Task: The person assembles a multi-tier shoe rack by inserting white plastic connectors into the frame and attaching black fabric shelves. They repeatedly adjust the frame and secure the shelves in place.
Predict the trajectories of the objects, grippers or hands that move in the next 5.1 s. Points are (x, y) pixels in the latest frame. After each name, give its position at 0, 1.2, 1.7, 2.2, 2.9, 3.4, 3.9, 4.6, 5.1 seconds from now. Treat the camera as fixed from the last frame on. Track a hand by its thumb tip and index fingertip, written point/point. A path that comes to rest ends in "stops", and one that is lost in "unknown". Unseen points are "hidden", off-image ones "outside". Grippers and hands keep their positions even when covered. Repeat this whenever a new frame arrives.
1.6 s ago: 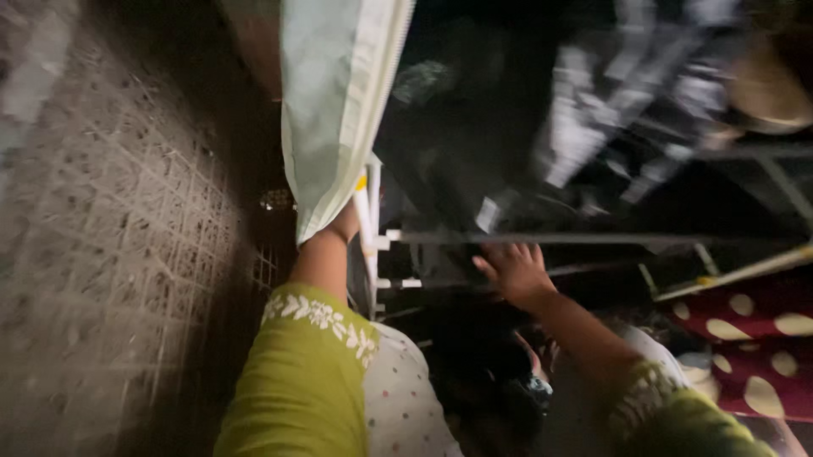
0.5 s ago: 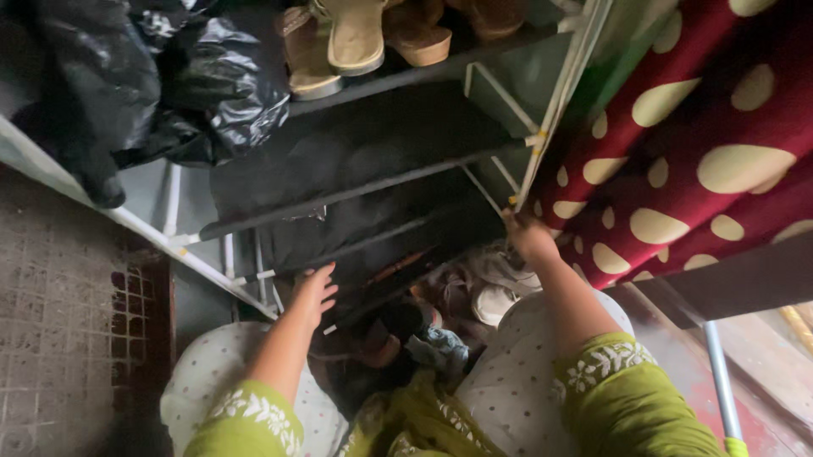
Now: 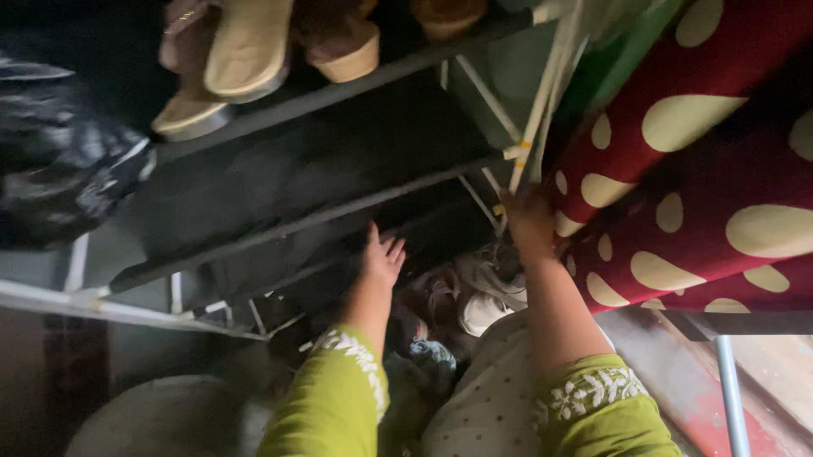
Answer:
white tube shoe rack with grey-green cover: (305, 159) (309, 168) (316, 171) (302, 175) (302, 179) (326, 137) (266, 184) (218, 183) (220, 181)
black fabric shelf: (330, 251) (357, 234) (361, 240) (352, 241) (342, 247) stops
left hand: (368, 228)/(379, 225) (398, 215)/(405, 210) (455, 202)/(453, 198) (457, 217)/(452, 212) (395, 229)/(402, 224) (276, 286)/(289, 285) (174, 329)/(171, 317) (125, 310)/(103, 297) (107, 311)/(138, 307)
right hand: (504, 194)/(520, 194) (507, 204)/(509, 197) (504, 204)/(509, 205) (500, 200)/(502, 194) (508, 198)/(512, 191) (503, 199)/(521, 180) (442, 295)/(449, 271) (183, 316)/(145, 296) (184, 293)/(164, 278)

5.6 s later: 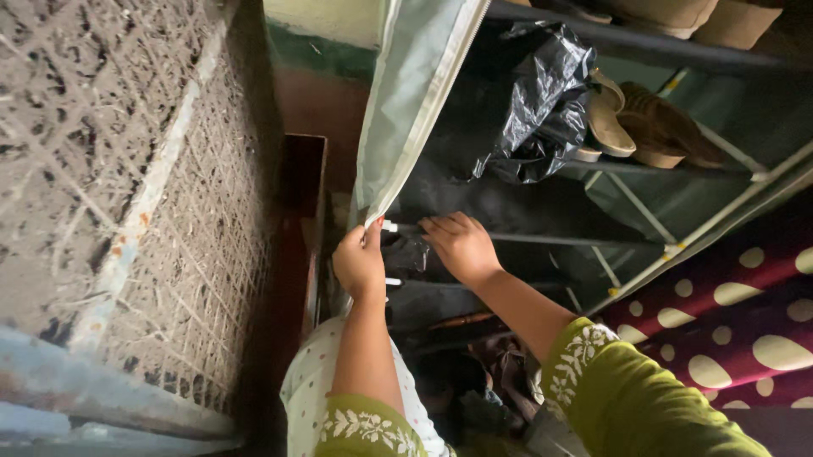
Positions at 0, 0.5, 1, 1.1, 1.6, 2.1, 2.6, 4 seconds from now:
white tube shoe rack with grey-green cover: (559, 171) (549, 172) (552, 173) (548, 178) (551, 239) (644, 313) stops
black fabric shelf: (527, 209) (526, 209) (528, 209) (531, 209) (533, 225) stops
black fabric shelf: (514, 267) (514, 267) (514, 267) (514, 267) (482, 280) (484, 270) stops
left hand: (378, 219)/(371, 237) (376, 220)/(372, 235) (382, 219)/(376, 232) (383, 221)/(377, 231) (367, 260)/(349, 237) (378, 291)/(357, 254) (386, 310)/(368, 272) (386, 305)/(375, 277)
right hand: (428, 239)/(425, 222) (426, 240)/(424, 223) (425, 238)/(421, 222) (425, 241)/(420, 221) (539, 324)/(543, 311) (570, 358)/(571, 350) (580, 364)/(576, 357) (648, 333)/(639, 334)

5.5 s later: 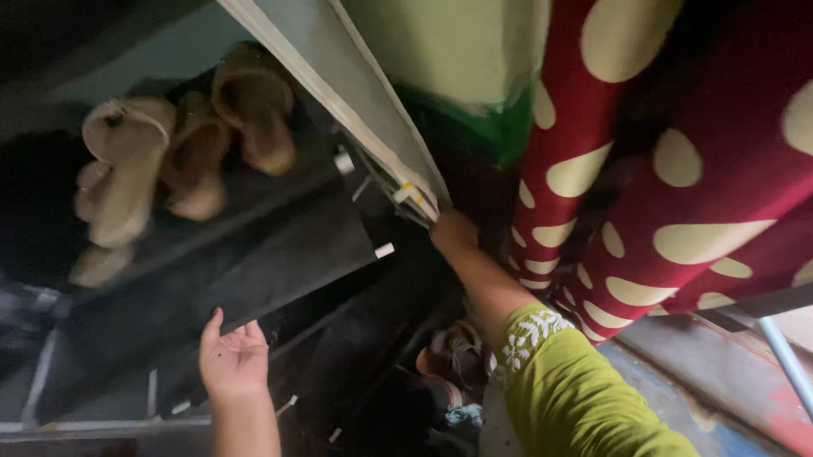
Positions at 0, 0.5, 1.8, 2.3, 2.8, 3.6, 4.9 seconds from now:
white tube shoe rack with grey-green cover: (229, 216) (211, 222) (133, 260) stops
black fabric shelf: (235, 292) (262, 293) (185, 323) stops
black plastic bag: (25, 317) (25, 317) (25, 317) (25, 317) (84, 358) (330, 443) outside
pair of beige bow sandals: (121, 178) (121, 178) (121, 178) (121, 178) (121, 178) (121, 178) (248, 155)
left hand: (218, 311)/(218, 294) (238, 314)/(242, 302) outside (175, 432)/(61, 448) (178, 417)/(66, 435) (252, 404)/(187, 374) (120, 413)/(112, 400)
right hand: (436, 223)/(442, 210) (428, 220)/(441, 216) (325, 413)/(295, 377) (77, 408)/outside (75, 297)/(14, 292) (361, 329)/(319, 320) (252, 134)/(289, 126)

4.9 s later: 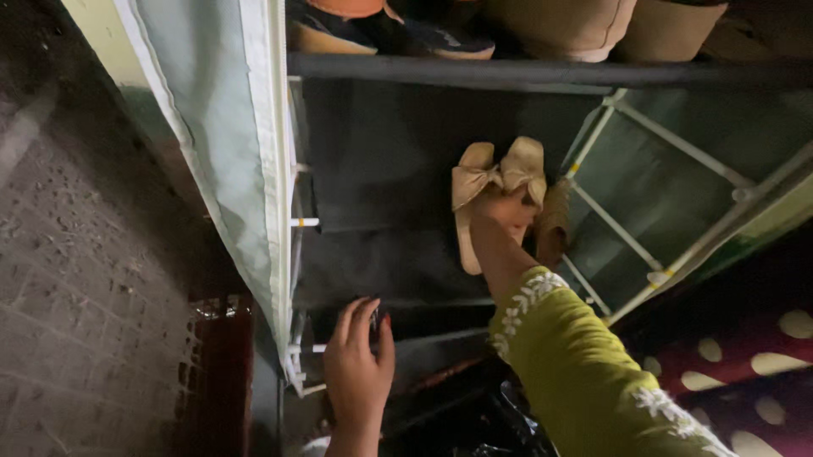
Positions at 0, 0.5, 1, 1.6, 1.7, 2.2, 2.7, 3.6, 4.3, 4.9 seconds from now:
white tube shoe rack with grey-green cover: (464, 190) (464, 190) (464, 190) (464, 190) (464, 190) (464, 190) (464, 190) (464, 190) (453, 209) (471, 205)
black fabric shelf: (413, 267) (413, 267) (413, 267) (413, 267) (413, 267) (413, 267) (413, 267) (413, 267) (440, 276) (437, 281)
pair of beige bow sandals: (498, 190) (593, 295) outside outside stops
pair of tan woven mules: (549, 226) (549, 226) (549, 226) (527, 222) (530, 222) (603, 289) (506, 444) hidden (514, 448) (514, 448)
left hand: (382, 316)/(372, 301) (399, 324)/(395, 309) (399, 332)/(394, 315) (383, 331)/(377, 319) (383, 330)/(378, 317) (378, 337)/(374, 325) (379, 383)/(376, 370) (503, 265)/(472, 244) (462, 316)/(466, 297) (430, 234)/(406, 242)
right hand: (505, 179)/(530, 190) (584, 285)/(589, 266) (502, 406)/(503, 387) (522, 240)/(543, 244) (526, 233)/(543, 237) (600, 291)/(591, 277) outside/(490, 440) (653, 287)/(653, 284) (634, 290)/(636, 287) (629, 306)/(630, 298)

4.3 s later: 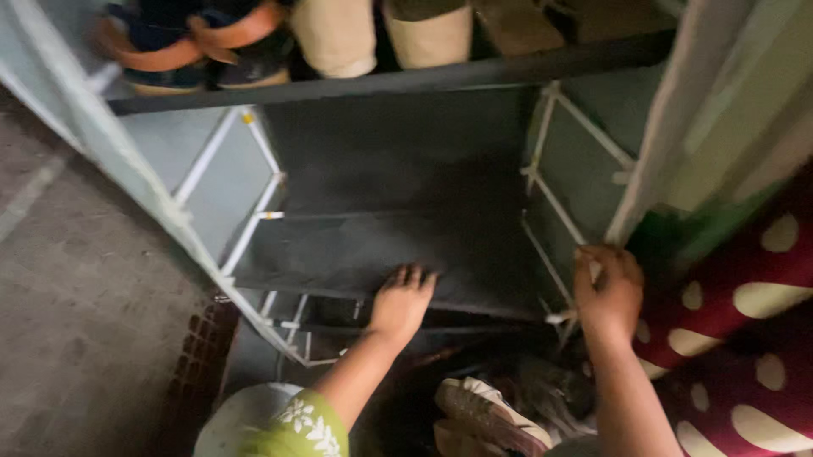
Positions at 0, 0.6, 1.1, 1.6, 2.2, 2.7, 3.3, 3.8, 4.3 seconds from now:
white tube shoe rack with grey-green cover: (394, 190) (400, 185) (409, 191) (405, 207) (421, 196) (419, 193) (419, 193) (429, 204) (421, 210)
black fabric shelf: (394, 254) (404, 259) (404, 259) (399, 268) (431, 255) (439, 275) (433, 265) (443, 274) (435, 279)
left hand: (420, 290)/(427, 273) (396, 216)/(391, 226) (377, 219)/(375, 227) (328, 299)/(330, 287) (250, 285)/(252, 273) (321, 351)/(319, 300) (317, 322)/(308, 313) (284, 313)/(273, 320) (279, 314)/(273, 319)
right hand: (582, 257)/(585, 253) (568, 273)/(574, 265) (564, 268)/(570, 261) (493, 324)/(505, 298) (549, 293)/(546, 283) (552, 347)/(548, 324) (509, 277)/(517, 268) (490, 274)/(503, 259) (400, 340)/(390, 322)

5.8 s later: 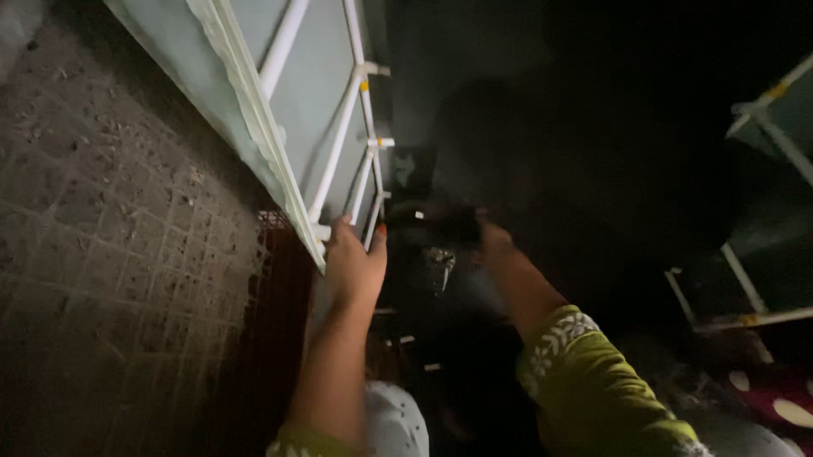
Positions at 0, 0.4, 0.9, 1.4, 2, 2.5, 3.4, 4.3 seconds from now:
white tube shoe rack with grey-green cover: (546, 152) (540, 144) (539, 129) (527, 136) (547, 114) (561, 134) (494, 154) (535, 165)
black fabric shelf: (559, 203) (567, 163) (622, 114) (617, 100) (606, 121) (588, 106) stops
black fabric shelf: (489, 292) (489, 292) (489, 292) (489, 292) (489, 292) (489, 292) (545, 238) (531, 262)
left hand: (381, 229)/(347, 216) (386, 232)/(350, 218) (403, 228)/(368, 213) (415, 233)/(378, 214) (406, 233)/(371, 213) (378, 214)/(352, 213) (378, 230)/(355, 224) (388, 244)/(383, 238)
right hand: (486, 218)/(482, 227) (589, 179)/(571, 178) (633, 123)/(608, 120) (626, 83)/(595, 91) (612, 112)/(601, 135) (508, 184)/(518, 187) (392, 239)/(392, 226) (446, 247)/(445, 229)

